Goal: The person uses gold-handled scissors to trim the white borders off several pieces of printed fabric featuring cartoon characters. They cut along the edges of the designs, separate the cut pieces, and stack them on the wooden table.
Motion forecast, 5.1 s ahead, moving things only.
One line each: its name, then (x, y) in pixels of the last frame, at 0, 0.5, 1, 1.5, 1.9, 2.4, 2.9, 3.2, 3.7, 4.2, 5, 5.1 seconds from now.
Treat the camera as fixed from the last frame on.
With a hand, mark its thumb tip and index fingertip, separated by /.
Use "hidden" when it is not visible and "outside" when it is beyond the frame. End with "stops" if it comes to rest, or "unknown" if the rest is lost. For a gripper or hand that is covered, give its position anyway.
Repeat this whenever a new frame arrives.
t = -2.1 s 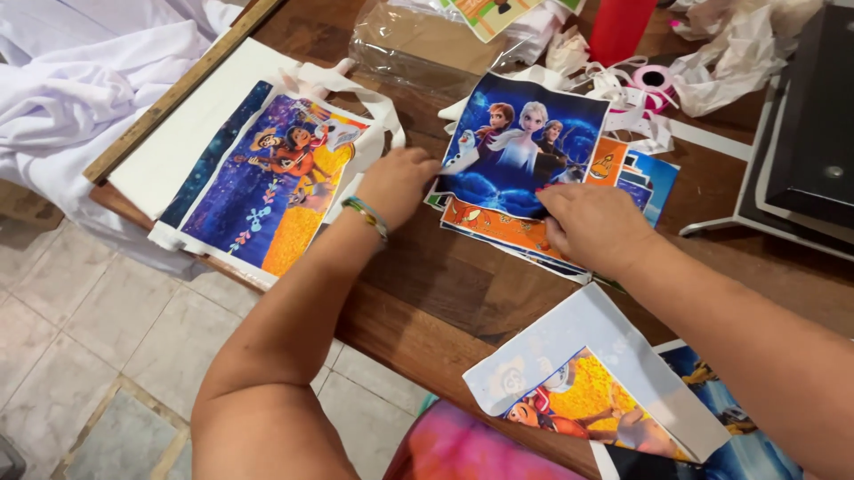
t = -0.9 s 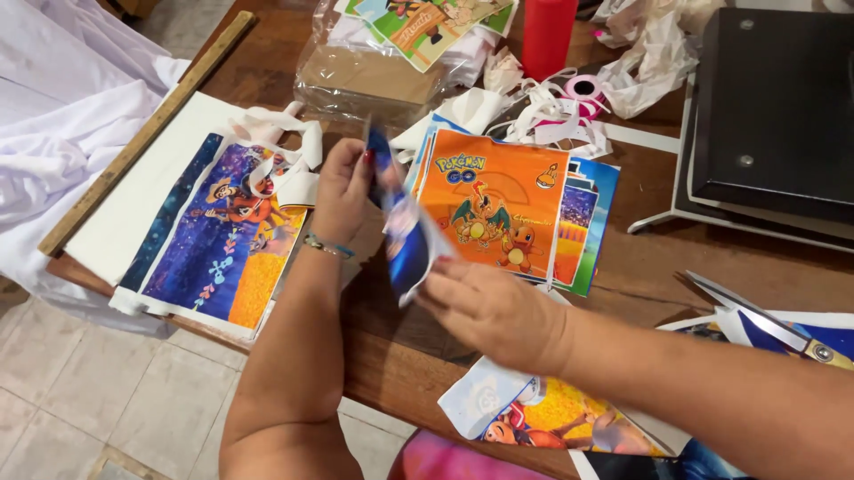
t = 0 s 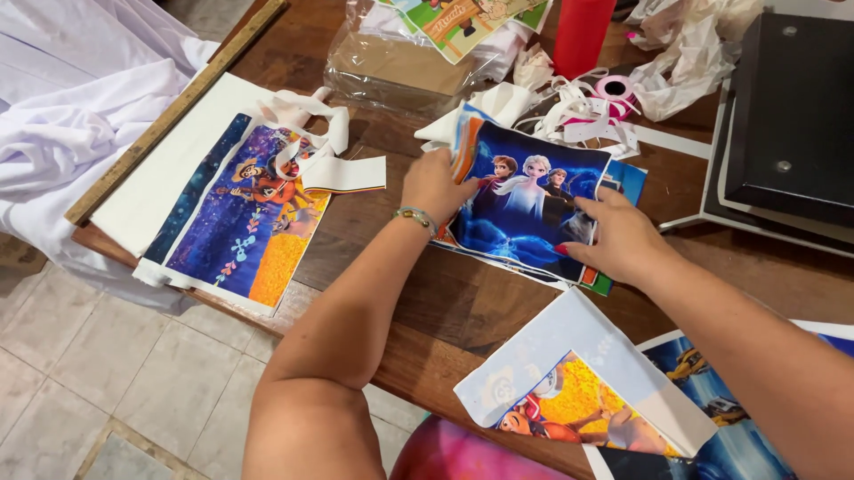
Frozen print fabric piece: (527, 200) (468, 256) (469, 258) (486, 277) (479, 282) (479, 282) (479, 282) (479, 282) (479, 282) hidden hidden hidden
stack of cartoon fabric prints: (534, 220) (479, 259) stops
trimmed Coco print fabric piece: (576, 387) (576, 387) (559, 405) (575, 416) (580, 420) (558, 353) (489, 288) (486, 290) (518, 271) (467, 264) (453, 262) (451, 262)
left hand: (478, 184)/(447, 168) (420, 247)/(392, 194) (507, 271)/(511, 222) (518, 308)/(515, 257) outside/(585, 406) (515, 312)/(510, 298) (422, 251)/(412, 248) (406, 264)/(384, 250) (508, 212)/(515, 212) (429, 205)/(417, 203) (414, 203)/(392, 204) (405, 218)/(385, 217)
right hand: (567, 248)/(580, 200) (552, 293)/(543, 246) (577, 380)/(564, 338) (634, 458)/(628, 404) (597, 457)/(592, 439) (605, 318)/(598, 277) (533, 268)/(539, 213) (550, 290)/(555, 249) (532, 281)/(547, 239) (512, 245)/(519, 229) (472, 268)/(465, 222) (457, 278)/(441, 238)

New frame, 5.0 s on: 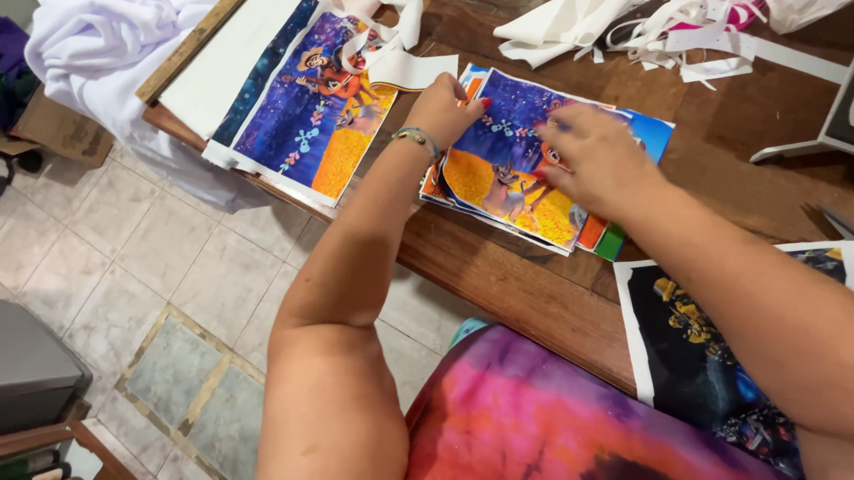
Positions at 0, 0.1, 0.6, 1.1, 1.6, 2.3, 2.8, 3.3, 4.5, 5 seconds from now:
left hand: (487, 101)/(462, 102) (477, 116)/(453, 114) (459, 175)/(438, 181) (476, 134)/(454, 125) (474, 132)/(449, 139) (474, 136)/(450, 147) (464, 135)/(442, 149) (552, 189)/(568, 144) (599, 215)/(615, 145) (459, 112)/(454, 96)
right hand: (542, 173)/(541, 123) (524, 182)/(513, 139) (504, 209)/(504, 147) (512, 272)/(500, 231) (531, 293)/(530, 226) (535, 291)/(534, 229) (536, 289)/(536, 226) (547, 319)/(569, 302) (552, 300)/(580, 294) (576, 241)/(592, 197)

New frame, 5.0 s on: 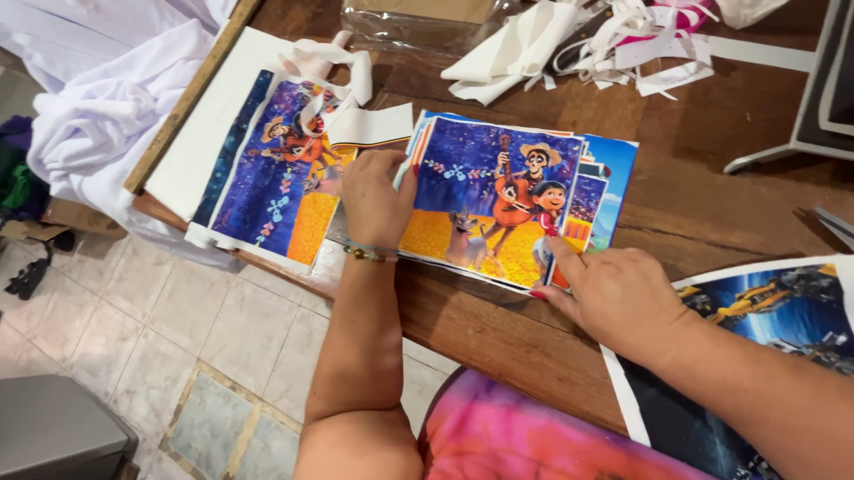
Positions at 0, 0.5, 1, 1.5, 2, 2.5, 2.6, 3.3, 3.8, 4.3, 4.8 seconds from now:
left hand: (414, 169)/(407, 154) (429, 184)/(417, 179) (425, 177)/(419, 182) (422, 176)/(416, 181) (420, 178)/(413, 183) (421, 180)/(411, 183) (421, 180)/(411, 182) (422, 179)/(410, 182) (418, 178)/(409, 183) (418, 177)/(409, 177) (417, 178)/(405, 175)
right hand: (544, 291)/(555, 241) (542, 295)/(554, 242) (545, 285)/(562, 225) (549, 275)/(570, 211) (548, 276)/(572, 209) (547, 258)/(571, 198) (544, 259)/(571, 200) (536, 261)/(567, 196) (529, 264)/(566, 197) stops

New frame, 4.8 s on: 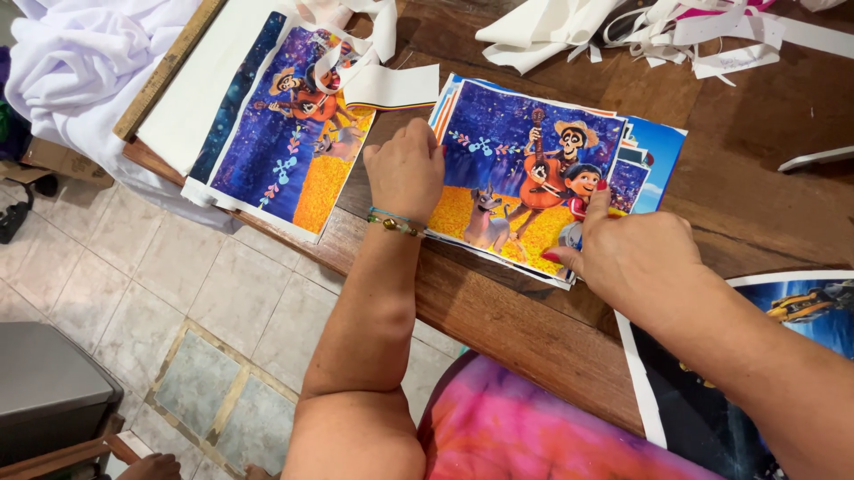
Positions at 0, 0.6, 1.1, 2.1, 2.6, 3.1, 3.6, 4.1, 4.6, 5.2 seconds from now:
Transformers and Little Prince fabric: (785, 353) (785, 353) (785, 353) (785, 353) (785, 353) (785, 353) outside (767, 349) (780, 361) (765, 369)
left hand: (440, 148)/(428, 143) (511, 174)/(487, 118) (568, 192)/(580, 142) (424, 134)/(395, 107) (424, 129)/(410, 115) (555, 254)/(569, 238) (754, 344)/(740, 314) (730, 244)/(729, 220) outside outside
right hand: (549, 254)/(602, 181) (551, 257)/(604, 183) (550, 256)/(601, 182) (553, 256)/(603, 183) (552, 443)/(637, 460) outside outside outside outside outside

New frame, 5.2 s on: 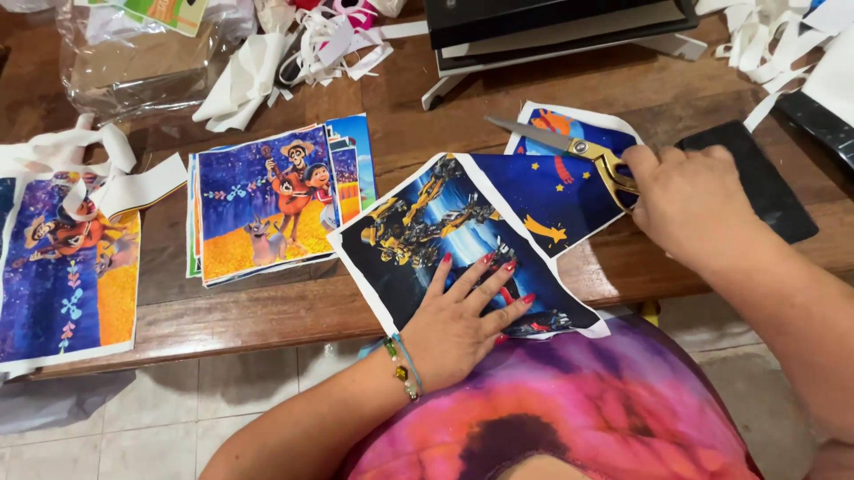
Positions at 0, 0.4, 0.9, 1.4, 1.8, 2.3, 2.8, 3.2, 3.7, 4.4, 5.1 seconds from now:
Transformers and Little Prince fabric: (494, 220) (507, 231) (513, 231) (496, 224) (480, 226) (470, 233) (472, 240) (471, 239) (471, 241) stops
gold-handled scissors: (583, 149) (598, 148) (732, 170) (753, 285) (772, 325) (739, 286) (717, 281) (716, 277) (714, 276) (706, 275) (707, 278)
left hand: (503, 338)/(530, 305) (503, 192)/(496, 194) (560, 106)/(567, 83) (503, 280)/(525, 249) (510, 286)/(517, 239) (595, 265)/(613, 209) (594, 283)/(617, 222) (592, 283)/(616, 222) (592, 284)/(616, 223) (590, 290)/(618, 232) (591, 290)/(618, 233)
right hand: (650, 201)/(640, 163) (670, 198)/(646, 158) (782, 247)/(783, 192) (782, 364)/(766, 291) (819, 395)/(798, 347) (774, 348)/(756, 325) (741, 339)/(728, 309) (734, 333)/(725, 308) (733, 334)/(724, 308) (714, 335)/(718, 310) (716, 337)/(718, 315)

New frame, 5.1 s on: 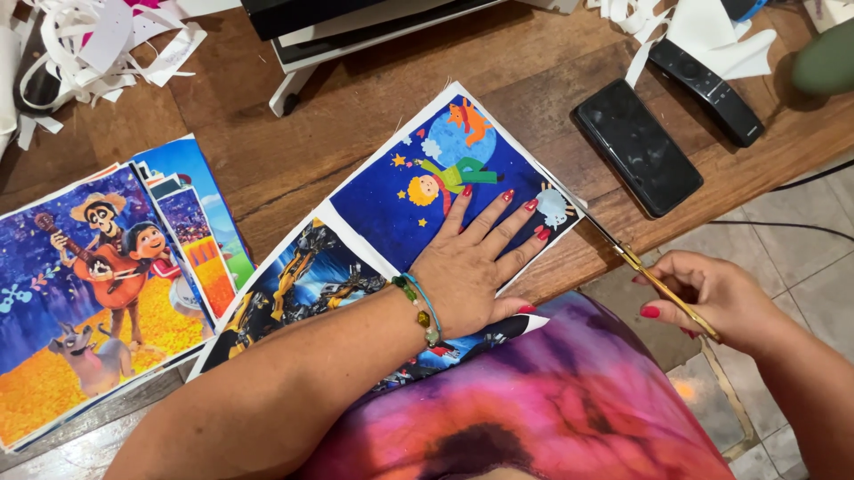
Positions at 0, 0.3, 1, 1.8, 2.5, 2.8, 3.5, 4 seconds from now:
Transformers and Little Prince fabric: (387, 259) (391, 258) (393, 261) (395, 266) (400, 268) stops
gold-handled scissors: (626, 255) (617, 249) (613, 251) (616, 260) (613, 259) (612, 257) (610, 251) (606, 247)
left hand: (531, 308)/(544, 239) (533, 314)/(547, 245) (534, 322)/(551, 253) (534, 335)/(553, 265) (540, 342)/(559, 273) (543, 346)/(562, 279) (547, 346)/(565, 287) (545, 348)/(566, 287)
right hand: (644, 312)/(639, 286) (636, 310)/(637, 282) (628, 308)/(637, 284) (632, 315)/(632, 294) (628, 315)/(630, 293) (625, 312)/(627, 290) (621, 305)/(625, 285) (619, 300)/(620, 280)

